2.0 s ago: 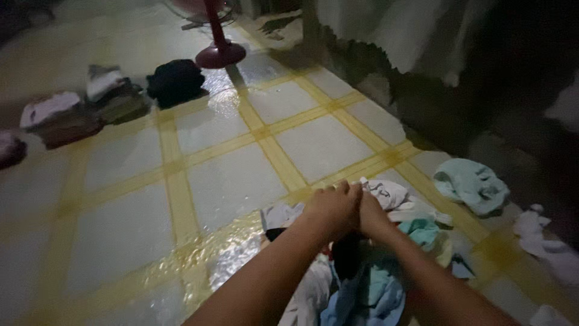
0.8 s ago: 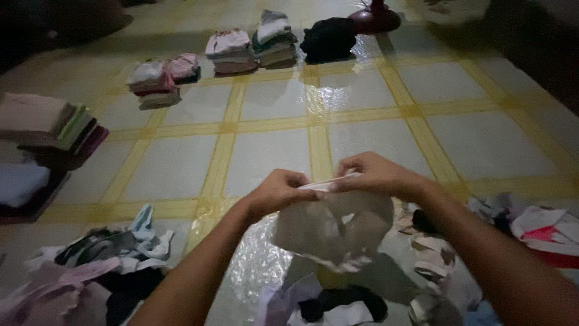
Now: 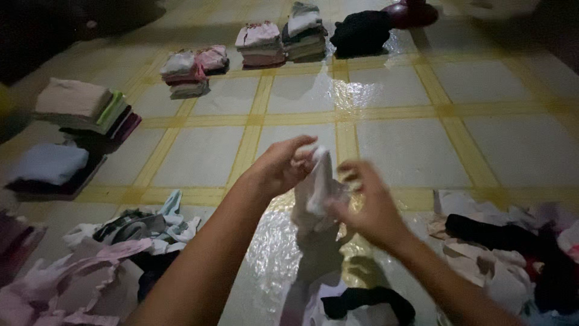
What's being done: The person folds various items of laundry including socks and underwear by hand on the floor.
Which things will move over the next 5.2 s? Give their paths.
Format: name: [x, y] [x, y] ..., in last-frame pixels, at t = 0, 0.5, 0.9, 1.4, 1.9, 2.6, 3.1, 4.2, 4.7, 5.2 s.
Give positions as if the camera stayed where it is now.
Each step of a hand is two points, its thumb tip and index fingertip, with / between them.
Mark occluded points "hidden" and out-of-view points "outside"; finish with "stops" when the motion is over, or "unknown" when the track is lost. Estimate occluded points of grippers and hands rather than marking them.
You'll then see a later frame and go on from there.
white underwear: [318, 188] [320, 217] [337, 223] [334, 200] [336, 212] [341, 212] [351, 222] [337, 245] stops
left hand: [311, 140]/[313, 145] [332, 194]/[331, 169] [313, 175]/[310, 174] [334, 194]/[318, 180] [275, 175]/[277, 165] [270, 194]/[269, 194] [258, 197]/[259, 208] [283, 238]/[286, 227] [288, 241]/[286, 237] [287, 236]/[282, 232]
right hand: [332, 205]/[341, 171] [329, 187]/[335, 175] [368, 197]/[359, 191] [340, 203]/[332, 173] [383, 205]/[382, 195] [408, 198]/[402, 191] [429, 193]/[425, 182] [383, 227]/[384, 218] stops

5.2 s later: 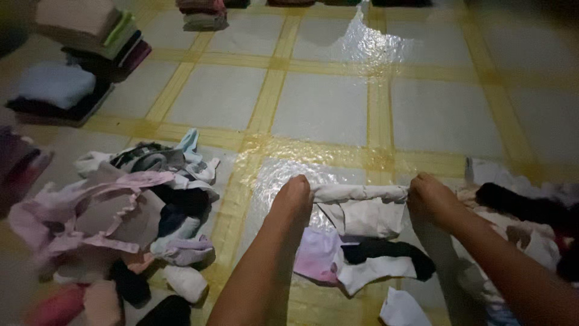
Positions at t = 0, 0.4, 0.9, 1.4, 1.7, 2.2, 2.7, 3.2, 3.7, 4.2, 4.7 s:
white underwear: [360, 208] [361, 209] [361, 212] [364, 220] [363, 223] [367, 171] [367, 191] [360, 187] [346, 188] [360, 188] [363, 189]
left hand: [311, 194]/[306, 190] [311, 193]/[312, 194] [310, 196]/[310, 194] [317, 217]/[311, 214] [319, 214]/[318, 202] [323, 189]/[325, 182] [352, 216]/[351, 199] [371, 218]/[375, 202] [336, 212]/[336, 199] [361, 206]/[355, 195] [356, 208]/[354, 202]
right hand: [410, 201]/[411, 192] [405, 200]/[407, 193] [406, 202]/[407, 193] [406, 219]/[409, 214] [404, 218]/[403, 208] [411, 184]/[414, 178] [413, 203]/[430, 192] [395, 189]/[406, 183] [356, 214]/[353, 199] [363, 234]/[359, 219] [368, 226]/[362, 201]

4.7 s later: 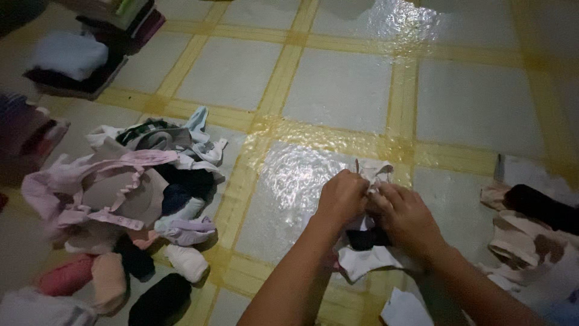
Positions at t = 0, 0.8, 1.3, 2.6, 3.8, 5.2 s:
white underwear: [373, 177] [367, 182] [373, 176] [372, 186] [394, 207] [396, 212]
left hand: [364, 196]/[362, 189] [360, 187]/[353, 162] [376, 162]/[371, 161] [361, 175]/[366, 181] [380, 180]/[392, 190] [385, 194]/[378, 202]
right hand: [374, 217]/[370, 190] [377, 203]/[379, 190] [390, 185]/[376, 188] [386, 177]/[390, 175] [414, 200]/[414, 205] [421, 212]/[413, 208]

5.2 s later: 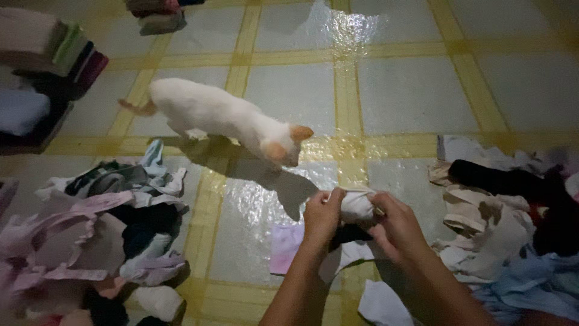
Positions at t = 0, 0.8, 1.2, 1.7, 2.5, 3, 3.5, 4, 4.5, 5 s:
white underwear: [356, 206] [315, 216] [159, 213] [191, 220] [186, 231] stops
white sock: hidden hidden hidden hidden hidden hidden hidden outside outside [567, 171]
left hand: [342, 191]/[338, 200] [297, 208]/[300, 209] [169, 218]/[169, 225] [205, 225]/[214, 238] [336, 243]/[325, 217] [411, 230]/[407, 203] outside outside outside [369, 228]/[376, 213]
right hand: [375, 202]/[368, 199] [338, 207]/[337, 199] [320, 211]/[339, 184] [306, 212]/[326, 178] [351, 226]/[353, 214] [502, 225]/[477, 191] outside outside outside [568, 176]/[574, 165]

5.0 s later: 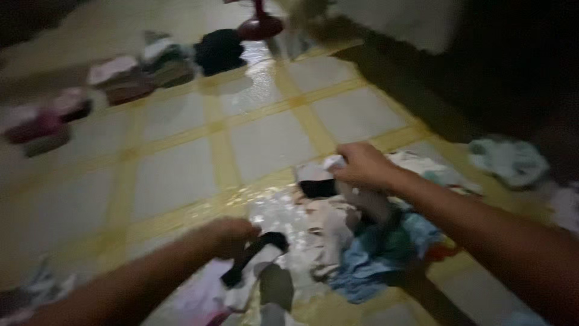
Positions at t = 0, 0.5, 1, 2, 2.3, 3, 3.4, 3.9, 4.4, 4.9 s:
black sock: [256, 252] [248, 252] [226, 246] [219, 212] [225, 208] [230, 189] [170, 198] [85, 268] hidden hidden
white ankle sock: [253, 272] [241, 278] [220, 223] [205, 222] [211, 221] [238, 210] [175, 218] [88, 287] hidden hidden
white sock: [337, 168] [246, 228] [239, 200] [230, 208] [234, 211] [258, 197] [210, 202] [133, 262] hidden hidden
long black garment: [321, 187] [321, 187] [321, 187] [321, 187] [321, 187] [321, 187] [321, 187] [321, 187] [321, 187] [342, 192]
blue garment: [371, 267] [371, 267] [371, 267] [371, 267] [371, 267] [371, 267] [371, 267] [371, 267] [371, 267] [363, 258]
off-white garment: [327, 249] [327, 249] [327, 249] [327, 249] [327, 249] [327, 249] [327, 249] [327, 249] [327, 249] [312, 249]
left hand: [245, 255]/[252, 241] [245, 294]/[241, 289] [229, 197]/[237, 201] [214, 196]/[234, 191] [217, 203]/[229, 204] [244, 189]/[251, 192] [187, 194]/[202, 188] [124, 260]/[131, 272] [44, 305]/[32, 311] [317, 236]/[324, 206]
right hand: [336, 172]/[342, 163] [243, 210]/[252, 217] [245, 192]/[242, 205] [243, 194]/[230, 197] [252, 194]/[238, 200] [264, 173]/[256, 174] [238, 185]/[235, 193] [135, 266]/[146, 246] [161, 277]/[165, 243] [380, 227]/[366, 202]

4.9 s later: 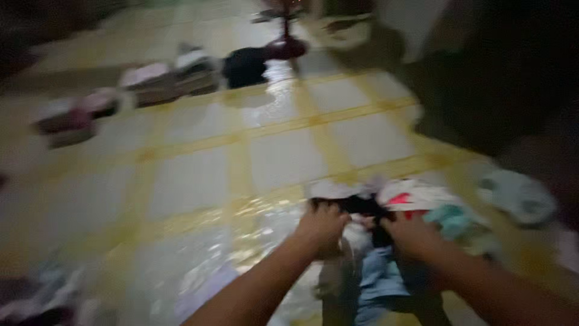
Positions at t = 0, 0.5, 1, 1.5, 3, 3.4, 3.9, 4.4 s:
long black garment: [362, 210] [414, 216] [477, 211] [481, 221] [481, 221] [481, 221] hidden hidden
blue garment: [385, 272] [484, 254] [519, 245] [530, 273] [530, 273] [530, 273] [530, 273] hidden
off-white garment: [335, 258] [342, 261] [336, 254] [326, 281] stops
gray, black and white sock: hidden hidden [428, 244] [426, 262] [296, 200] [281, 202] hidden hidden
bright pink garment: [401, 198] [401, 198] [401, 198] [401, 198] [388, 209] [435, 165] [457, 194] [457, 194]
cream garment: [421, 193] [421, 193] [421, 193] [421, 193] [427, 199] [484, 156] [503, 229] [503, 229]
bright yellow garment: hidden hidden [435, 234] [435, 234] [435, 234] [435, 234] [423, 206] [425, 205]
white and light blue garment: hidden [397, 244] [397, 244] [397, 244] [397, 244] [397, 244] [397, 244] [390, 234]
left hand: [334, 250]/[342, 221] [343, 258]/[343, 253] [323, 227]/[319, 222] [339, 271]/[345, 250] [278, 193]/[280, 193] [271, 176]/[269, 162] [329, 196]/[337, 190] [331, 211]/[344, 208]
right hand: [393, 250]/[381, 224] [494, 226]/[488, 218] [550, 234]/[559, 231] [442, 259]/[435, 248] [406, 233]/[404, 219] [483, 125]/[492, 127] [422, 256]/[418, 240] [409, 239]/[405, 233]

